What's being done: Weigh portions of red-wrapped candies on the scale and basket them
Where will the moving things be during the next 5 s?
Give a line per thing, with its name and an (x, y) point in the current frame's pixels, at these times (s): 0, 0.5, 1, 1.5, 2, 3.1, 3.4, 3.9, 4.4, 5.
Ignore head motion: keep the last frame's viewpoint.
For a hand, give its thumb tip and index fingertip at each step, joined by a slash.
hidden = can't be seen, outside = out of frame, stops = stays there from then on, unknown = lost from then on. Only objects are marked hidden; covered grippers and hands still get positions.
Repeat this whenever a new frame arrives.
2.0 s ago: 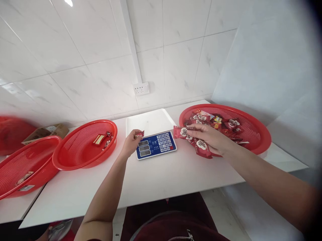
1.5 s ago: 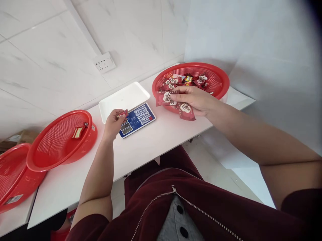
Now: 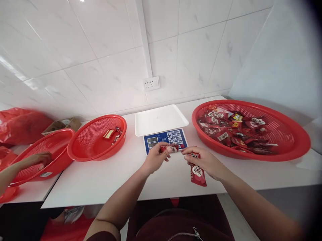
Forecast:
small red candy with gold ends: (163, 149) (151, 118) stops
dark red packet with white lettering: (173, 149) (162, 125) stops
red packet with round white label: (198, 173) (204, 163) (191, 151) (189, 142) (186, 140) (185, 140) (184, 139) (187, 137) (145, 121) (142, 119)
large red packet with gold emblem: hidden hidden hidden hidden hidden (238, 119) (242, 111) (202, 121) (151, 122) (147, 127)
bunch of red-wrapped candies: hidden hidden hidden hidden hidden (244, 104) (256, 94) (210, 103) (197, 121) (196, 139)
pale pink and orange snack packet: (221, 111) (221, 111) (221, 111) (221, 111) hidden (251, 133) stops
left hand: (171, 147)/(170, 145) (154, 123)/(153, 118) (198, 144)/(198, 139) (195, 136)/(197, 136) (191, 134)/(193, 134) (189, 134)/(191, 134) (187, 134)/(189, 132) (190, 133)/(192, 130) (151, 124)/(149, 125) (143, 126)/(147, 118)
right hand: (184, 156)/(183, 156) (192, 143)/(191, 143) (195, 132)/(187, 127) (236, 113)/(234, 99) unknown

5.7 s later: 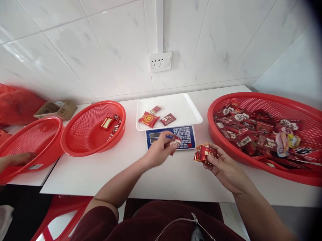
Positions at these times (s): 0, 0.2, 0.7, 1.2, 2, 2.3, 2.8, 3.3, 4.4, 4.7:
red packet with round white label: (175, 142) (163, 113) (163, 109) stops
bunch of red-wrapped candies: (206, 155) (207, 155) (195, 156) (198, 148) (220, 147) (264, 137) hidden hidden hidden hidden
small red and gold candy: hidden hidden (191, 170) (207, 195) (188, 159) (190, 161) (192, 165) (193, 166) (187, 162) (187, 165)
left hand: (177, 145)/(174, 137) (166, 118)/(163, 108) (198, 165)/(197, 153) (190, 168)/(190, 159) (190, 155)/(189, 156) (190, 155)/(190, 158) (194, 161)/(193, 162) (193, 160)/(192, 160) (192, 165)/(188, 158) (191, 171)/(194, 165)
right hand: (207, 154)/(207, 145) (208, 154)/(207, 145) (194, 157)/(192, 150) (194, 148)/(199, 142) (216, 149)/(219, 137) (266, 139)/(258, 128) (252, 128)/(248, 126) (232, 107)/(231, 104) (190, 140)/(183, 131) (189, 164)/(181, 152)

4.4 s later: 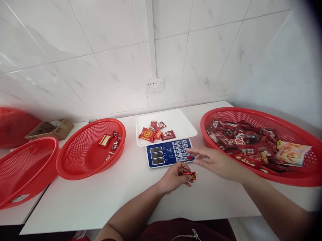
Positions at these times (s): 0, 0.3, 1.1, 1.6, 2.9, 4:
red plastic basket: (26, 171) (26, 171) (26, 171) (26, 171) (13, 197) (108, 204)
left hand: (195, 179)/(190, 172) (195, 186)/(198, 178) (161, 152)/(160, 139) (129, 147)/(125, 136) (61, 164)/(54, 157) (94, 161)/(81, 166)
right hand: (190, 153)/(182, 145) (192, 179)/(183, 166) (189, 178)/(180, 173) stops

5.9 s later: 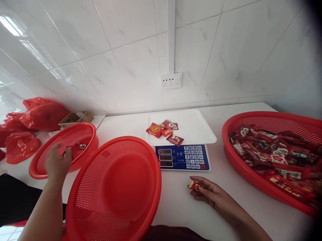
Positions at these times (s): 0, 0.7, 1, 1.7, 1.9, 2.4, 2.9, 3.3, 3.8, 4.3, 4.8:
small red candy with gold ends: (166, 124) (166, 124) (166, 124) (166, 124) (166, 124) (166, 124) (166, 124) (166, 124) (166, 124) (140, 123) hidden
dark red packet with white lettering: (175, 140) (175, 140) (175, 140) (175, 140) (175, 140) (175, 140) (176, 128) hidden hidden hidden (128, 142)
large red packet with gold emblem: (155, 130) (155, 130) (155, 130) (155, 129) (133, 124) (110, 143) stops
small red and gold candy: (194, 186) (194, 185) (194, 185) (195, 186) (194, 186) (195, 187) (195, 187) (195, 189) (194, 187) (196, 187) (272, 160)
small bright red candy: (167, 133) (167, 133) (167, 133) (167, 133) (167, 133) (171, 133) hidden hidden hidden hidden (120, 137)
right hand: (199, 185)/(190, 177) (199, 185)/(191, 177) (199, 185)/(192, 176) (200, 186)/(192, 177) (199, 187)/(191, 178) (201, 187)/(192, 178) (200, 187)/(191, 179) (198, 188)/(189, 179) (198, 188)/(189, 179) (199, 189)/(191, 179) (279, 170)/(263, 155)

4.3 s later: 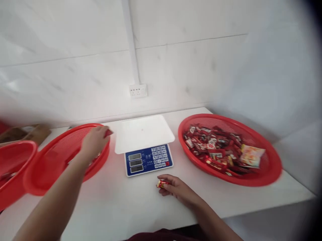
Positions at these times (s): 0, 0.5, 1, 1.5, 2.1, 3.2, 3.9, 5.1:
small red and gold candy: (162, 184) (202, 149) hidden hidden hidden hidden hidden hidden
bunch of small red packets: hidden hidden hidden (225, 121) (201, 113) (147, 131) stops
left hand: (111, 135)/(112, 131) (152, 166)/(154, 163) (172, 198)/(177, 199) (171, 195)/(176, 195) (171, 196)/(176, 195) (169, 197)/(175, 195) (170, 194)/(175, 194) (171, 194)/(175, 193)
right hand: (163, 184)/(158, 178) (205, 155)/(199, 146) (202, 128)/(202, 125) (219, 125)/(217, 121) (197, 118)/(197, 119) (190, 120)/(190, 114) (217, 130)/(217, 129) (247, 152)/(243, 142)

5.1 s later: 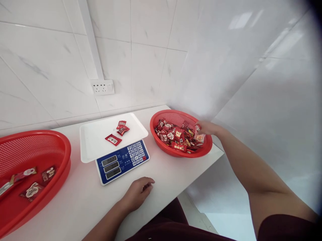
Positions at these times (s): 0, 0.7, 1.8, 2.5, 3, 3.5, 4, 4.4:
pale pink and orange snack packet: (199, 137) (120, 142) stops
red and white candy packet: hidden hidden hidden hidden hidden (183, 132) (167, 135) (133, 132)
right hand: (195, 134)/(193, 128) (133, 127)/(136, 121) (177, 145)/(173, 137) (187, 134)/(187, 130) (183, 149)/(175, 141) (184, 129)/(184, 128) (171, 131)/(169, 128) (129, 131)/(130, 125)

